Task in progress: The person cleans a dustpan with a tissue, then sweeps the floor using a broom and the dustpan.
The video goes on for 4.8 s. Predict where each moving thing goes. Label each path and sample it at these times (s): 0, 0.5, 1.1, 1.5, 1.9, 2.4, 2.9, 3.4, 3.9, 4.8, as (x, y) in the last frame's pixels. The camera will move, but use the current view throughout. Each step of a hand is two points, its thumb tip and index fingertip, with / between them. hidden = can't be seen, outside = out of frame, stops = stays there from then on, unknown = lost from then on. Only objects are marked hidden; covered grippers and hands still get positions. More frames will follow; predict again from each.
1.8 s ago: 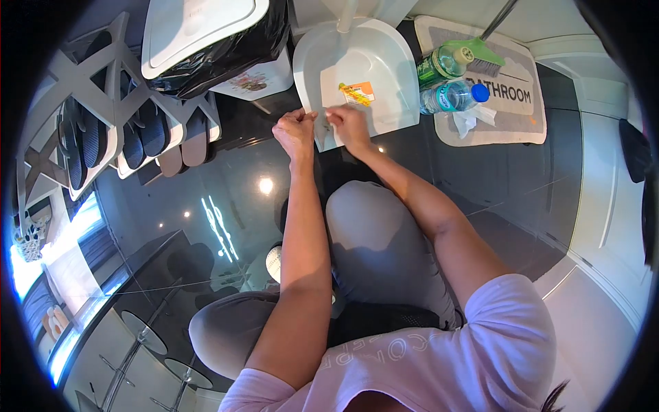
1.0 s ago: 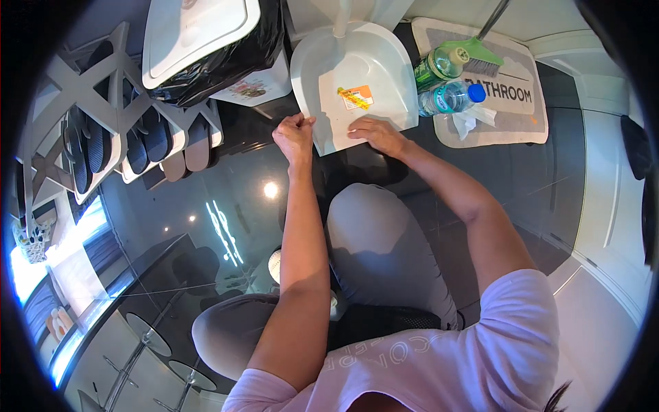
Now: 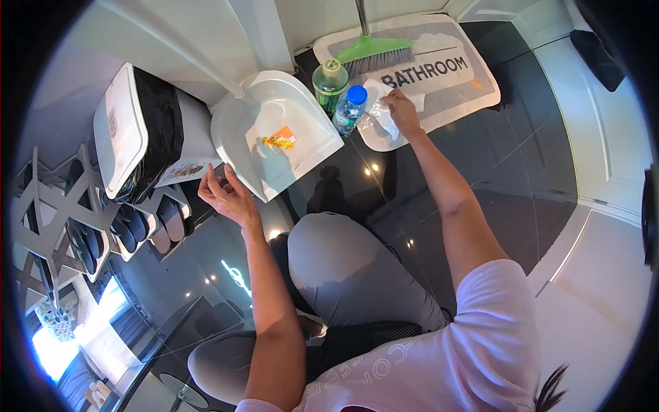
white tissue: (387, 109) (386, 106) (383, 104) (385, 112) (376, 112) (372, 126) (351, 156) (253, 172) (241, 149) (283, 123)
left hand: (229, 166)/(213, 163) (358, 154)/(358, 135) (369, 130)/(369, 117) (383, 116)/(381, 112) (379, 130)/(380, 128) (368, 156)/(371, 132) (277, 159)/(272, 161) (249, 181)/(245, 185) stops
right hand: (382, 103)/(382, 97) (386, 104)/(385, 101) (395, 126)/(388, 116) (394, 121)/(390, 113) (382, 117)/(382, 102) (378, 125)/(375, 120) (356, 155)/(353, 147) (263, 173)/(258, 170) (249, 153)/(242, 149) (296, 129)/(286, 123)

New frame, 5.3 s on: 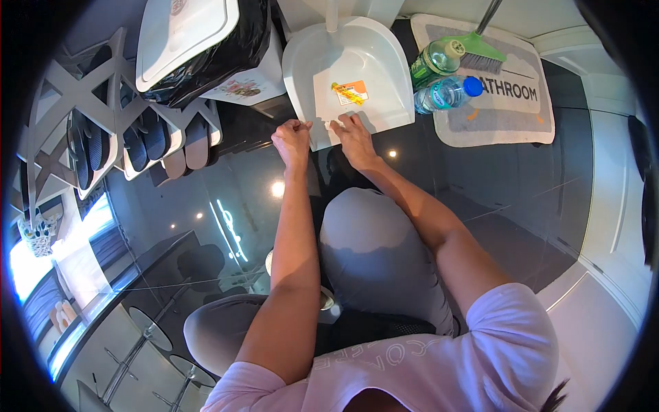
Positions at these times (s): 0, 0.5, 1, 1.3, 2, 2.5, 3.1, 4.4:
white long-handled dustpan: (346, 79) (346, 78) (348, 76) (349, 77) (347, 77) (356, 77) (343, 134) (288, 160)
white tissue: (331, 126) (312, 126) (370, 130) (368, 142) (395, 150) (444, 169) (435, 152) (408, 137)
left hand: (308, 121)/(301, 126) (304, 113)/(301, 115) (306, 110)/(296, 106) (305, 112)/(296, 108) (304, 115)/(294, 110) outside (308, 34)/(291, 33) (171, 208)/(173, 230)
right hand: (340, 134)/(334, 123) (315, 125)/(313, 124) (369, 130)/(369, 123) (371, 151)/(369, 140) (397, 163)/(391, 156) (448, 164)/(446, 158) (437, 157)/(441, 148) (402, 138)/(404, 133)

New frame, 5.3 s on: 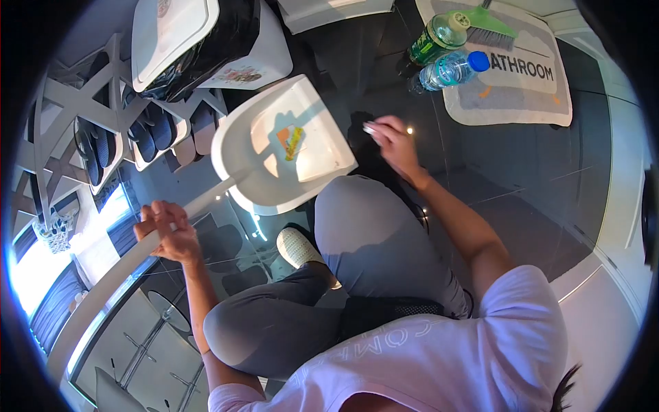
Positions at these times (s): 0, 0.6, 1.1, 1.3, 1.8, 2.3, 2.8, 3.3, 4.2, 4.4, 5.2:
white long-handled dustpan: (278, 147) (241, 174) (254, 157) (274, 143) (286, 142) stops
white tissue: (370, 129) (340, 60) (349, 36) (380, 20) (317, 66) (327, 115) (480, 93) (473, 79) (451, 91) (461, 82) (466, 86)
left hand: (159, 207)/(162, 227) (129, 252)/(138, 272) (132, 242)/(142, 263) (142, 222)/(154, 243) (170, 203)/(175, 223) (163, 209)/(173, 232) (171, 216)/(168, 217) (189, 255)/(155, 220) (165, 246)/(147, 219) (162, 247)/(144, 220) (85, 345)/(67, 259)
right hand: (374, 140)/(366, 131) (348, 72)/(341, 70) (353, 43)/(351, 40) (382, 26)/(381, 19) (331, 69)/(328, 68) (330, 116)/(323, 109) (475, 95)/(475, 90) (470, 78)/(470, 74) (451, 87)/(452, 79) (455, 84)/(460, 78) unknown

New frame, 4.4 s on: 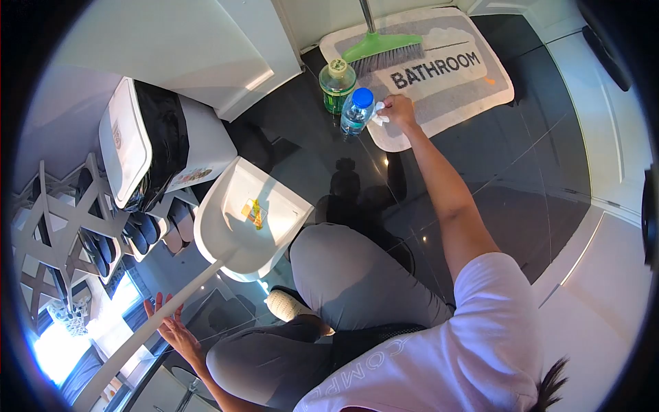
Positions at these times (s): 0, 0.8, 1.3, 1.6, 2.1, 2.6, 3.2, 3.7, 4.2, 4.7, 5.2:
white long-handled dustpan: (247, 220) (247, 220) (247, 220) (238, 232) (239, 245) (238, 248) (241, 247) (308, 251) (364, 246) (473, 211) (490, 204)
green broom: (377, 43) (377, 43) (490, 74) (533, 171) (379, 237) (288, 147) (476, 277) (538, 256) (587, 285) (599, 196) (579, 151)
left hand: (162, 317)/(148, 300) (112, 386)/(94, 328) (73, 331)/(108, 332) unknown
right hand: (377, 116)/(381, 109) outside (562, 68)/(549, 61) (579, 250)/(585, 256) (307, 411)/(326, 395) (236, 389)/(256, 353) outside (502, 396)/(505, 389) outside (617, 214)/(612, 213) (621, 274)/(622, 254)

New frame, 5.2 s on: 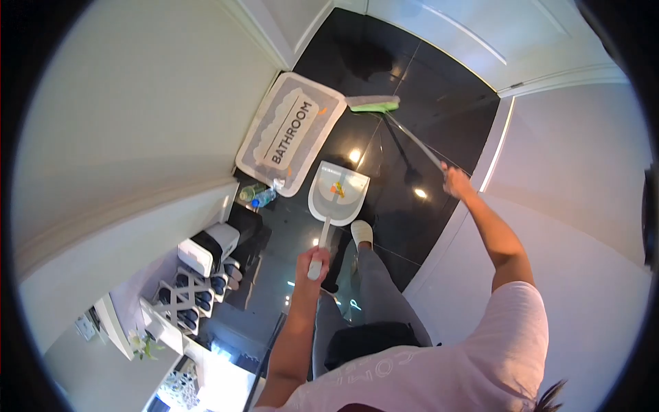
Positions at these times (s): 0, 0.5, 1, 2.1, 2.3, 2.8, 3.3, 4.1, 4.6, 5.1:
white long-handled dustpan: (337, 196) (308, 227) (273, 320) (285, 356) (289, 356) (317, 358) (281, 370) (179, 392) (133, 349) (97, 307)
green broom: (386, 112) (354, 197) (268, 284) (265, 353) (254, 370) (285, 368) (228, 387) (151, 375) (115, 343) (97, 312)
left hand: (316, 246)/(318, 257) (305, 283)/(305, 290) (290, 364)/(290, 369) (298, 387)/(298, 389) (308, 389)/(308, 391) (339, 393)/(339, 396) (306, 402)/(306, 404) (172, 405)/(172, 398) (122, 355)/(127, 356) (90, 317)/(91, 316)
right hand: (443, 184)/(442, 166) (441, 263)/(436, 253) (323, 306)/(322, 306) (287, 348)/(280, 340) (260, 358)/(259, 351) (294, 360)/(291, 353) (237, 384)/(238, 376) (155, 372)/(154, 374) (117, 346)/(119, 346) (98, 316)/(98, 312)

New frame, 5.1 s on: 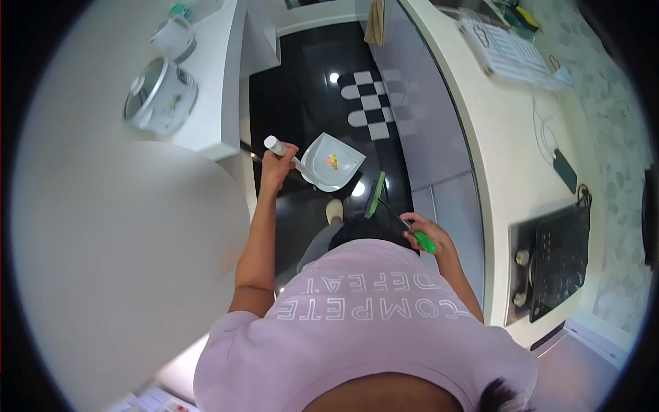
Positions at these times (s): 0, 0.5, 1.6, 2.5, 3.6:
white long-handled dustpan: (327, 163) (304, 44) (294, 3) (282, 13) outside
green broom: (379, 199) (352, 58) (315, 14) (290, 3) outside
left hand: (294, 148)/(295, 149) (281, 36)/(282, 36) (284, 6)/(284, 7) (270, 21)/(271, 21) outside
right hand: (411, 229)/(404, 216) (380, 94)/(380, 94) (329, 25)/(332, 26) (310, 3)/(311, 7) outside

